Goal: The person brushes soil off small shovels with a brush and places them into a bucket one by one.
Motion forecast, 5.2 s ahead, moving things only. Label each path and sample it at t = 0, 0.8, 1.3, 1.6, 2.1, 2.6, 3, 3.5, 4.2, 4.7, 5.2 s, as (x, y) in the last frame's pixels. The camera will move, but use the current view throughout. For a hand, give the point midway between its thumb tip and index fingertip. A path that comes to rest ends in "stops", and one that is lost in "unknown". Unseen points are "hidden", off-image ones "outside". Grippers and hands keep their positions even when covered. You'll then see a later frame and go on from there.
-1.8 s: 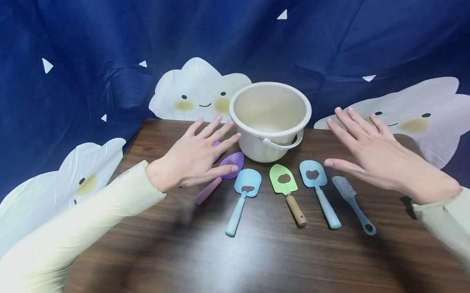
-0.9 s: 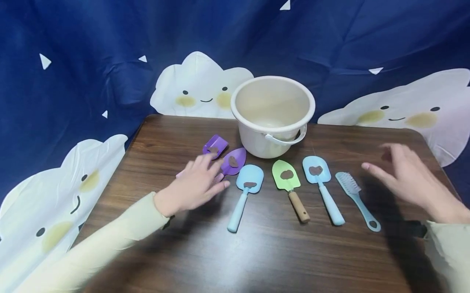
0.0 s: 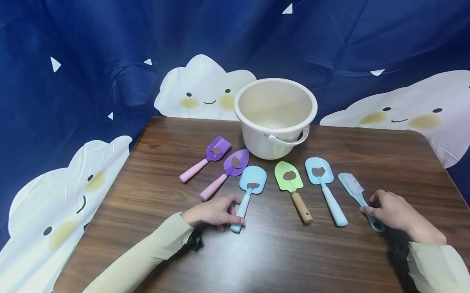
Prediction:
light blue shovel with pale handle: (248, 195) (248, 195) (249, 196) (250, 196) (255, 189) (258, 186) (258, 186) (256, 185) (256, 189) (259, 194) (255, 191)
light blue scrub brush: (361, 200) (359, 199) (365, 189) (368, 180) (342, 170) (297, 168) (284, 169) (276, 171) (275, 173) (280, 165) (278, 174)
left hand: (248, 213) (251, 213) (255, 212) (256, 213) (262, 205) (265, 202) (266, 205) (266, 204) (266, 209) stops
right hand: (372, 204) (370, 205) (378, 196) (377, 186) (351, 173) (308, 169) (296, 170) (286, 173) (284, 175) (288, 166) (288, 175)

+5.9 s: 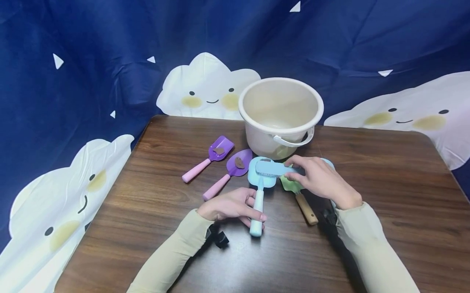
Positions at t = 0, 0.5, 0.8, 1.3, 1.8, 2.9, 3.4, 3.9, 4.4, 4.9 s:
light blue scrub brush: (284, 170) (281, 174) (283, 179) (282, 169) (281, 172) (286, 163) (281, 176) (287, 164) (284, 180) (291, 163)
right hand: (291, 171) (289, 175) (289, 180) (288, 170) (289, 173) (293, 166) (285, 177) (293, 167) (291, 180) (300, 167)

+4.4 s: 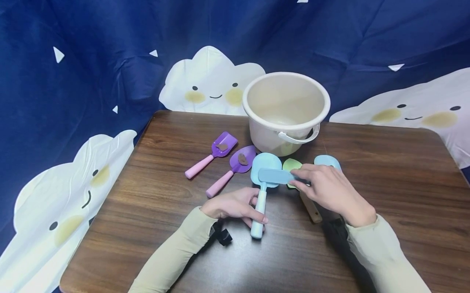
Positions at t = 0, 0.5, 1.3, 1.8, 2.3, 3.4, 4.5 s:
light blue scrub brush: (289, 177) (295, 160) (289, 179) (295, 164) (290, 169) (295, 161) (296, 166)
right hand: (296, 178) (305, 165) (296, 181) (302, 167) (297, 172) (303, 166) (302, 169)

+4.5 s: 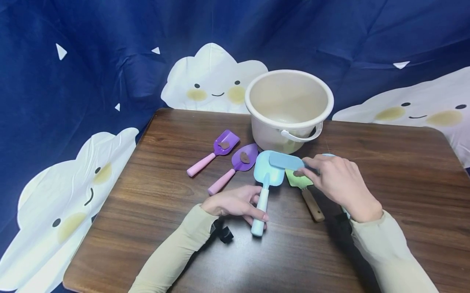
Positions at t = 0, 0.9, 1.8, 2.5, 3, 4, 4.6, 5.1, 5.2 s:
light blue shovel with pale handle: (264, 190) (264, 187) (265, 190) (264, 191) (260, 183) (263, 159) (273, 130) stops
light blue scrub brush: (299, 164) (294, 179) (299, 164) (304, 160) (308, 162) (305, 165) (308, 165) (305, 166) (304, 167)
left hand: (273, 211) (274, 209) (274, 213) (270, 214) (265, 207) (266, 181) (279, 145) (278, 137) (278, 136)
right hand: (305, 168) (300, 180) (307, 167) (313, 161) (315, 164) (312, 167) (314, 168) (311, 168) (309, 169)

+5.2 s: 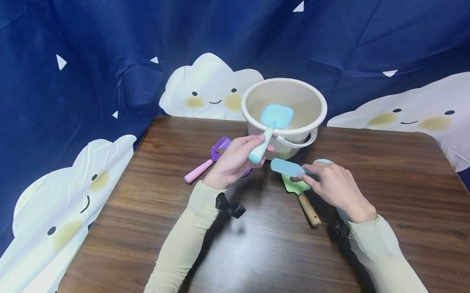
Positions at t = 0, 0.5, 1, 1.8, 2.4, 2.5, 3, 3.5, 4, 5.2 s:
light blue shovel with pale handle: (269, 132) (268, 130) (269, 127) (282, 114) stops
pointed purple trowel with pink handle: (232, 175) (232, 175) (232, 175) (232, 175) (232, 175) (232, 175) (232, 175) (231, 176) (231, 178) (244, 187)
left hand: (273, 141) (273, 136) (269, 122) (249, 152) (235, 168) (233, 170) (229, 179) (229, 184) (231, 187) (251, 199)

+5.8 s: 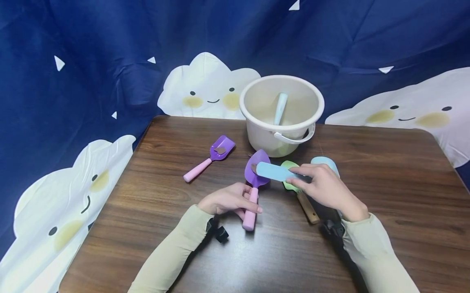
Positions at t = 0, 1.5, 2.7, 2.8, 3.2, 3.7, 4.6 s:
light blue scrub brush: (287, 175) (281, 170) (283, 172) (285, 169) (285, 165) (278, 180) (277, 180)
right hand: (293, 176) (287, 172) (288, 173) (290, 170) (290, 167) (284, 182) (282, 181)

